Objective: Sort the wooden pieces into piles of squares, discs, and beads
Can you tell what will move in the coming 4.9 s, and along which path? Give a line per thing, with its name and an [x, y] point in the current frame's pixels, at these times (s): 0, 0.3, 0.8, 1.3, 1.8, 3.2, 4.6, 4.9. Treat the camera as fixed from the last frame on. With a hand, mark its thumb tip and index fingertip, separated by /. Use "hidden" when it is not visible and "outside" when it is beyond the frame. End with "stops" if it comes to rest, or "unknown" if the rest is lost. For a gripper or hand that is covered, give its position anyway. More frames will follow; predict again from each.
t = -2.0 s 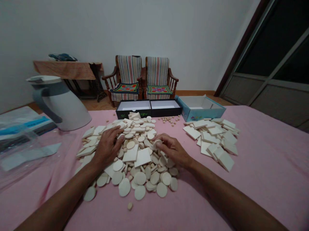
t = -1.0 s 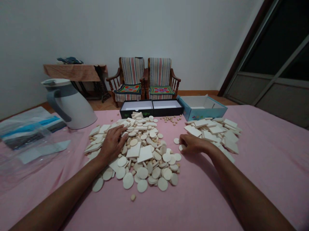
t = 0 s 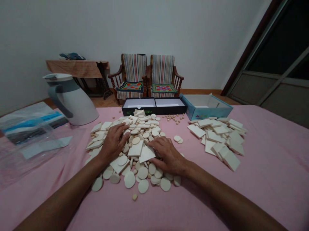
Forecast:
wooden square tile: [147, 154] [167, 136] [222, 122] hidden hidden hidden hidden hidden
left hand: [128, 133]/[129, 127] [128, 133]/[128, 124] [123, 126]/[123, 121] [135, 129]/[134, 123] [136, 116]/[135, 112] [139, 116]/[138, 113] [145, 133]/[145, 131] [129, 133]/[129, 132]
right hand: [152, 161]/[146, 147] [172, 142]/[171, 132] [216, 120]/[217, 118] [199, 137]/[196, 137] [194, 140]/[191, 141] [196, 140]/[193, 142] [195, 142]/[192, 144] [193, 143]/[191, 144]

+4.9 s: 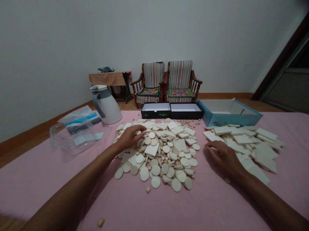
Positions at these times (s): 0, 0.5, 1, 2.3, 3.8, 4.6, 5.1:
wooden square tile: [152, 150] [152, 150] [152, 150] [152, 150] [152, 150] [152, 150] [167, 155]
left hand: [145, 133]/[146, 132] [133, 148]/[136, 146] outside/[114, 215] [130, 124]/[127, 124] [147, 123]/[146, 121] [165, 132]/[165, 133] [167, 157]/[169, 142]
right hand: [208, 148]/[205, 149] [195, 159]/[193, 160] [182, 173]/[179, 173] [143, 126]/[146, 124] [143, 127]/[144, 125] [174, 137]/[171, 130] [184, 128]/[182, 129]

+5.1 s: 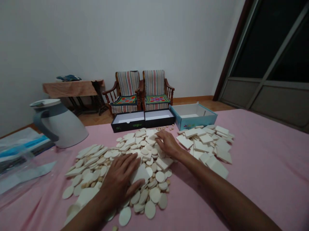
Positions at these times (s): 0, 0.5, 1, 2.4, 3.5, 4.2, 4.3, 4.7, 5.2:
wooden square tile: hidden [165, 137] [165, 137] [184, 132] [187, 134] hidden hidden hidden hidden
wooden square tile: hidden hidden hidden [167, 144] [167, 144] [166, 143] [166, 144] [174, 135] hidden
right hand: [158, 139]/[155, 140] [206, 120]/[207, 116] [168, 140]/[167, 136] [177, 140]/[178, 136] [187, 136]/[190, 131] [169, 149]/[167, 146] [169, 148]/[168, 146] [179, 136]/[178, 137] [183, 136]/[180, 135]

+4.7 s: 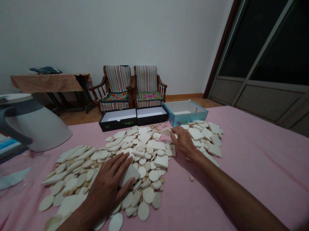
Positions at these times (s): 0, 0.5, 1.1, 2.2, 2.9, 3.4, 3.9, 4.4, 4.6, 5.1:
wooden square tile: [162, 162] [162, 162] [162, 162] [161, 153] [188, 116] hidden hidden hidden hidden hidden
wooden square tile: hidden hidden hidden hidden [144, 138] [144, 138] [144, 138] [144, 138] [143, 138] [180, 121]
right hand: [172, 133]/[170, 134] [176, 134]/[173, 132] [159, 145]/[159, 140] [169, 154]/[166, 156] [188, 119]/[185, 115] [181, 115]/[179, 116] [183, 117]/[181, 117] [153, 138]/[143, 132] [146, 141]/[141, 141] [185, 124]/[182, 123]

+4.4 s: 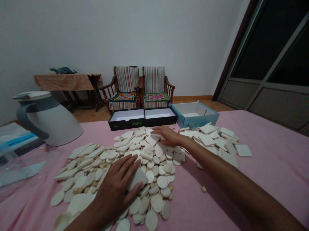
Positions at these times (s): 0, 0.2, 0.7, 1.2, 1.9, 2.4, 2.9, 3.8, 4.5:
wooden square tile: [153, 139] [151, 139] [192, 124] hidden hidden hidden hidden hidden hidden
wooden square tile: hidden hidden [159, 136] [159, 136] [201, 121] hidden hidden hidden hidden
wooden square tile: hidden hidden [151, 132] [151, 132] [151, 132] [151, 133] [164, 130] hidden hidden
wooden square tile: hidden hidden hidden hidden hidden hidden [154, 132] [152, 132] [205, 127]
left hand: [138, 182]/[141, 162] [138, 182]/[142, 162] [139, 181]/[141, 161] [139, 181]/[142, 161] [140, 181]/[142, 161] [136, 168]/[139, 153] stops
right hand: [162, 140]/[151, 133] [154, 143]/[149, 143] [196, 128]/[192, 126] [168, 139]/[164, 137] [204, 124]/[202, 124] [158, 137]/[154, 130] [165, 135]/[165, 126] [154, 137]/[151, 133] [203, 124]/[204, 118]

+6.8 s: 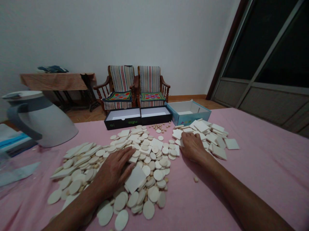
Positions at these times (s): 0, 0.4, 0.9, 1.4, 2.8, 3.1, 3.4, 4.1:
wooden square tile: [181, 142] [179, 141] [202, 123] hidden hidden hidden hidden hidden
wooden square tile: hidden hidden hidden hidden [176, 136] [176, 136] [194, 124] hidden
right hand: [182, 146]/[182, 138] [179, 143]/[179, 138] [201, 124]/[204, 118] [172, 135]/[171, 133] [177, 141]/[177, 133] [174, 141]/[176, 133] [191, 129]/[193, 121] [176, 139]/[182, 134]

